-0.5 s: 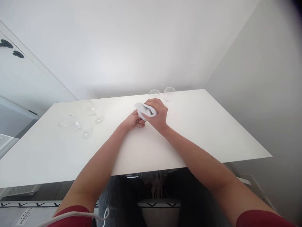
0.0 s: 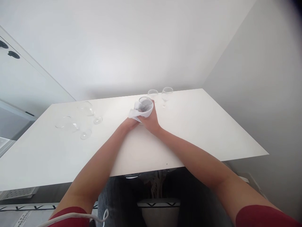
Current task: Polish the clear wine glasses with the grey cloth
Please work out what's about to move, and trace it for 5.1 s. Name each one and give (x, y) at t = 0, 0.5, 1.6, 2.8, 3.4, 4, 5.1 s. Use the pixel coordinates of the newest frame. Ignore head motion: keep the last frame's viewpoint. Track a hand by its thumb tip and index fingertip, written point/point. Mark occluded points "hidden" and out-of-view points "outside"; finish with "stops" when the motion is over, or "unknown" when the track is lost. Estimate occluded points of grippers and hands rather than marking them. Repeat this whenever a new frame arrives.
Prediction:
grey cloth: (140, 112) (136, 121) (139, 115) (141, 113) (140, 114) (131, 123) (134, 128)
clear wine glass: (145, 108) (134, 110) (126, 108) (124, 113) (123, 113) (125, 111) (138, 109)
left hand: (147, 112)/(146, 113) (129, 102)/(140, 101) (117, 98)/(122, 99) (119, 116)/(119, 105) (121, 110)/(122, 103) (116, 99)/(124, 100) (134, 108)/(137, 99)
right hand: (136, 111)/(144, 100) (133, 113)/(133, 119) (141, 104)/(137, 109) (134, 115)/(140, 112) (131, 117)/(139, 112) (131, 121)/(132, 122) (141, 131)/(142, 121)

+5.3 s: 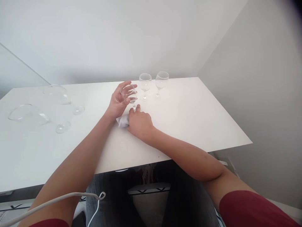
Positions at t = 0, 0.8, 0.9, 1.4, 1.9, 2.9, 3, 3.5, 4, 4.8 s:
grey cloth: (124, 120) (144, 113) (145, 113) (128, 125) (131, 120) (119, 122) (120, 122) (121, 122) (127, 125) (120, 108)
clear wine glass: (130, 96) (163, 93) (164, 93) (166, 94) stops
clear wine glass: (39, 117) (39, 117) (39, 117) (39, 117) (39, 117) (39, 117) (39, 117) (87, 98) (104, 92) (117, 97)
left hand: (129, 97)/(130, 84) (123, 87)/(134, 90) (126, 88)/(135, 94) (125, 88)/(129, 107) (115, 84)/(114, 105) (7, 127)/(41, 116) (6, 128)/(40, 117) (68, 85)/(78, 84) (99, 87)/(105, 84) (120, 98)/(123, 95)
right hand: (132, 124)/(133, 112) (151, 118)/(152, 113) (153, 118)/(153, 115) (141, 124)/(139, 126) (126, 112)/(126, 126) (121, 112)/(122, 112) (121, 109)/(122, 112) (126, 98)/(120, 116) (119, 113)/(123, 107) (122, 114)/(120, 88)

